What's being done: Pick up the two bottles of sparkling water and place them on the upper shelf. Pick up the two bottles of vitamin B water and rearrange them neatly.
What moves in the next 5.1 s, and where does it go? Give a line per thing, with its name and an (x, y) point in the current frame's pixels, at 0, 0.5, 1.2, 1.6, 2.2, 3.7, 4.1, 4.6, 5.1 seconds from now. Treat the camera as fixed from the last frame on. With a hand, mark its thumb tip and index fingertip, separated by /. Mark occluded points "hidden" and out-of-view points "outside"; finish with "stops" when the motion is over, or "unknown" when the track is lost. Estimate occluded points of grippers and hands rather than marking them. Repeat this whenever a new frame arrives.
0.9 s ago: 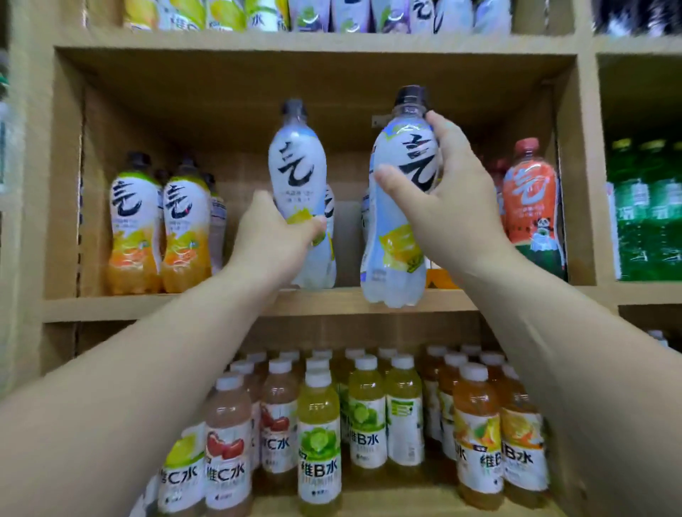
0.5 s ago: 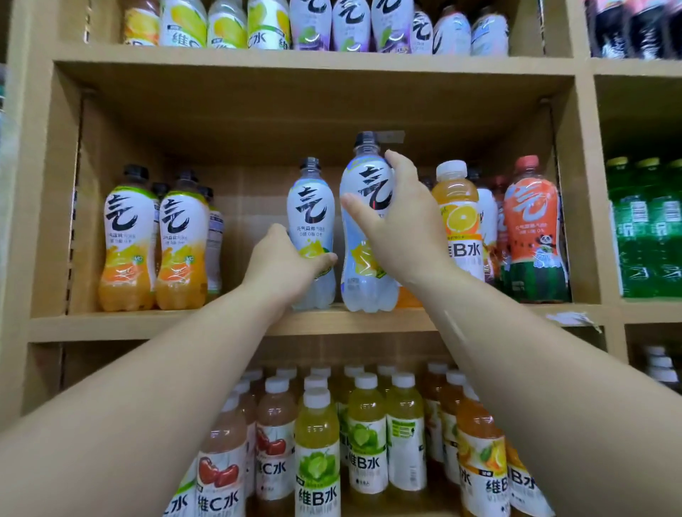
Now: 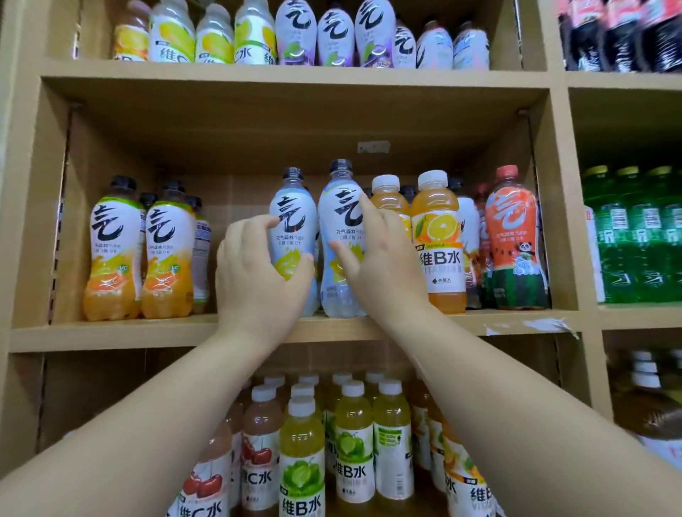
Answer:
orange vitamin B water bottle: (391, 224) (391, 224) (403, 244) (398, 239) (402, 245) (452, 505) (471, 505) (498, 493) (501, 495)
orange vitamin B water bottle: (438, 243) (438, 243) (529, 235) (521, 257) (545, 269) (540, 507) (545, 509) (540, 486) (547, 490)
left hand: (305, 252)/(276, 222) (379, 272)/(359, 223) (427, 255)/(388, 231) (410, 256)/(373, 205) (414, 263)/(376, 250) outside/(423, 482) outside/(448, 480) outside/(475, 476) outside/(466, 473)
right hand: (336, 239)/(362, 193) (415, 252)/(461, 216) (498, 253)/(536, 220) (490, 272)/(530, 238) (519, 287)/(546, 249) outside/(555, 475) outside/(603, 488) outside/(597, 480) outside/(609, 481)

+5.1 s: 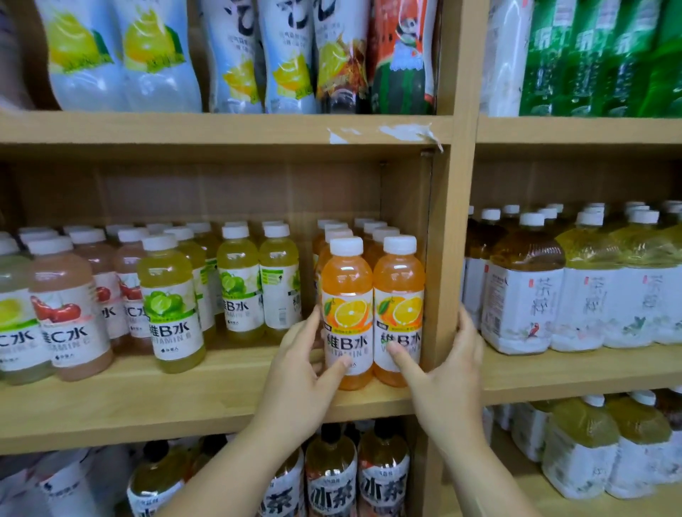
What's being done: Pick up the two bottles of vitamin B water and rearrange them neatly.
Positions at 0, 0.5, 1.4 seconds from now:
pale blue sparkling water bottle: (81, 27) (81, 27) (199, 6)
pale blue sparkling water bottle: (155, 27) (155, 27) (286, 23)
orange vitamin B water bottle: (347, 313) (315, 292) (315, 292)
orange vitamin B water bottle: (399, 311) (354, 285) (354, 285)
left hand: (347, 354)/(322, 298) (36, 50)/outside (220, 48)/(211, 67)
right hand: (391, 340)/(456, 303) (125, 11)/(187, 1) (242, 55)/(297, 73)

